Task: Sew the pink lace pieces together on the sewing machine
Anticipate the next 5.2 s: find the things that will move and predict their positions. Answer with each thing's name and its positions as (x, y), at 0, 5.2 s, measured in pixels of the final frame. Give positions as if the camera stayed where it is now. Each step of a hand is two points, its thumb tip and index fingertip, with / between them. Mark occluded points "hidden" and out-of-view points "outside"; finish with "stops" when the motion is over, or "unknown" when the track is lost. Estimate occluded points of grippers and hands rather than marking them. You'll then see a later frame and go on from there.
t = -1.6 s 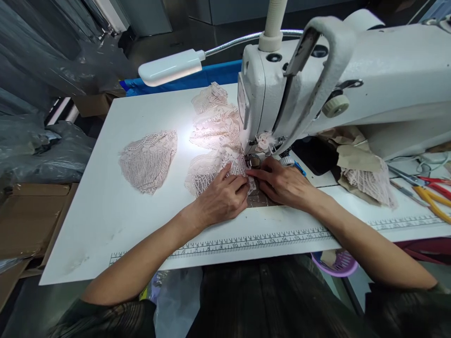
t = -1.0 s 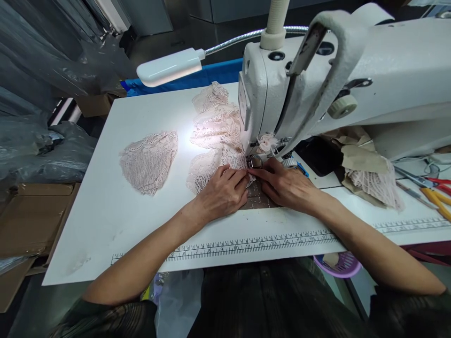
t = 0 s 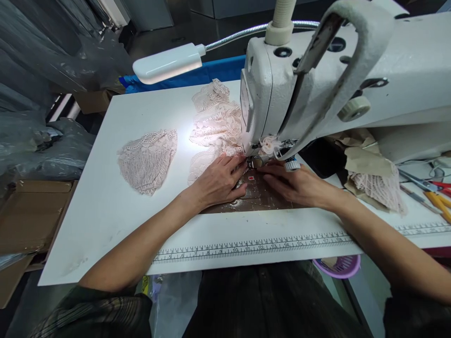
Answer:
pink lace piece: (213, 163) (221, 145)
pink lace piece: (147, 161) (216, 211)
left hand: (247, 185)/(248, 168) (230, 187)/(231, 187)
right hand: (269, 177)/(260, 174) (347, 253)/(338, 264)

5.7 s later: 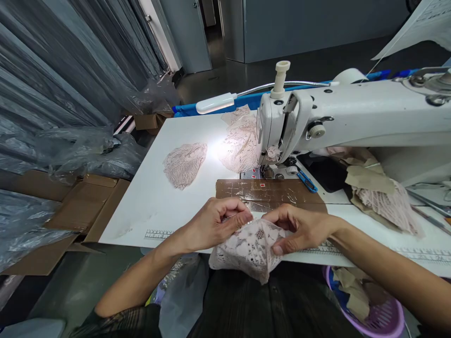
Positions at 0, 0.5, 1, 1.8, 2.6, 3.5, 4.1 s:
pink lace piece: (247, 249) (252, 255) (236, 207) (236, 211) (240, 195) stops
left hand: (254, 217)/(247, 226) (252, 230)/(244, 241) (232, 181)/(228, 178) (256, 187)/(255, 186) (257, 173)/(249, 166) (251, 205)/(246, 209) (250, 205)/(249, 203)
right hand: (279, 261)/(264, 251) (292, 275)/(279, 265) (274, 181)/(276, 181) (255, 195)/(254, 192) (272, 194)/(279, 200) (265, 190)/(256, 180) (274, 195)/(261, 191)

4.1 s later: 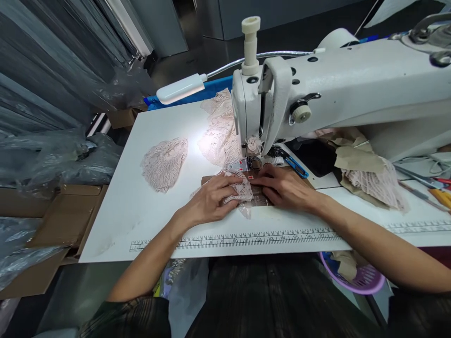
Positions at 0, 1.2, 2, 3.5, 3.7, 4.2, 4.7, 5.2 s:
left hand: (238, 203)/(237, 201) (246, 188)/(245, 169) (244, 208)/(248, 201) (247, 210)/(250, 204) (248, 217)/(248, 188) (250, 205)/(246, 181) (251, 201)/(247, 179) (247, 189)/(248, 174)
right hand: (262, 188)/(249, 186) (257, 186)/(243, 180) (257, 183)/(245, 173) (266, 193)/(248, 192) (265, 193)/(248, 192) (265, 193)/(248, 193) (263, 194)/(248, 193) (262, 189)/(248, 187)

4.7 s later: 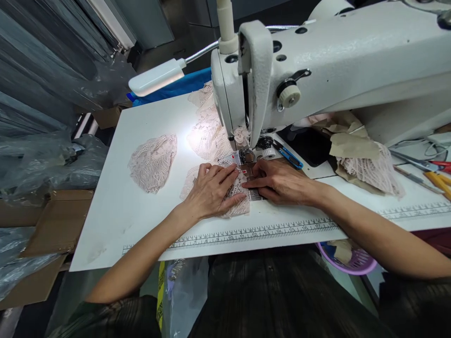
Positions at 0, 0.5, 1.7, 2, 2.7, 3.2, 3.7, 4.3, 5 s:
pink lace piece: (218, 189) (216, 183) (215, 183) (216, 183) (215, 183) (214, 183) (215, 179) (215, 178) (212, 171)
left hand: (245, 197)/(240, 174) (241, 184)/(241, 169) (239, 183)/(241, 167) (240, 184)/(241, 168) (238, 183)/(242, 167) (236, 181)/(242, 173) (238, 175)/(240, 164) (238, 175)/(238, 163) (233, 175)/(232, 174)
right hand: (257, 189)/(242, 189) (256, 184)/(241, 182) (254, 182)/(241, 181) (255, 183)/(241, 181) (255, 182)/(240, 180) (254, 183)/(241, 179) (253, 177)/(242, 170) (260, 168)/(247, 162) (254, 186)/(239, 183)

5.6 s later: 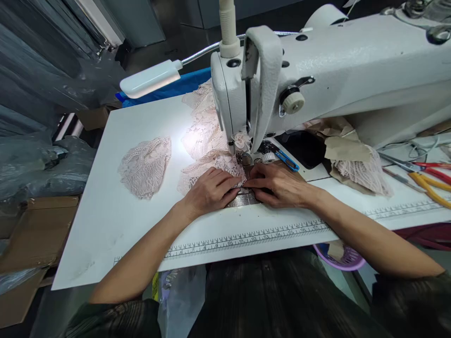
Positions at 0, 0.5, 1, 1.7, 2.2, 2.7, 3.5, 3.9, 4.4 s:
pink lace piece: (212, 174) (213, 173) (215, 173) (213, 174) (211, 174) (206, 172) (205, 169) stops
left hand: (238, 189)/(240, 184) (236, 189)/(239, 188) (239, 191)/(244, 190) (239, 194)/(241, 193) (242, 203)/(241, 195) (239, 195)/(241, 186) (238, 188)/(240, 172) (238, 184)/(239, 170) (239, 185)/(239, 166)
right hand: (256, 192)/(241, 187) (256, 190)/(244, 189) (258, 196)/(244, 196) (257, 184)/(240, 179) (257, 186)/(241, 181) (253, 180)/(240, 171) (255, 177)/(241, 168) (257, 173)/(248, 166) (254, 161)/(258, 170)

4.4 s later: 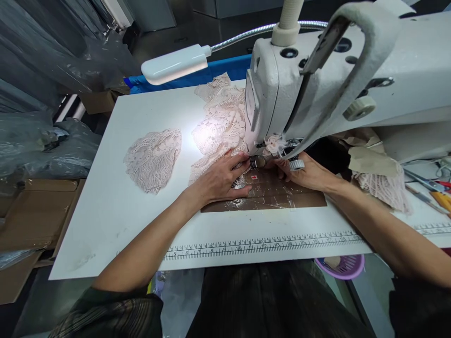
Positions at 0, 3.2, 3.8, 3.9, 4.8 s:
pink lace piece: (218, 166) (223, 132) stops
pink lace piece: (153, 160) (225, 208) (249, 271) (234, 270) (228, 199)
left hand: (252, 188)/(254, 168) (207, 192)/(206, 194) (234, 233)/(242, 214) (227, 218)/(227, 195) (255, 230)/(257, 189)
right hand: (271, 164)/(272, 174) (380, 318)/(334, 295) (270, 252)/(275, 251) (275, 258)/(273, 245) (264, 181)/(272, 182)

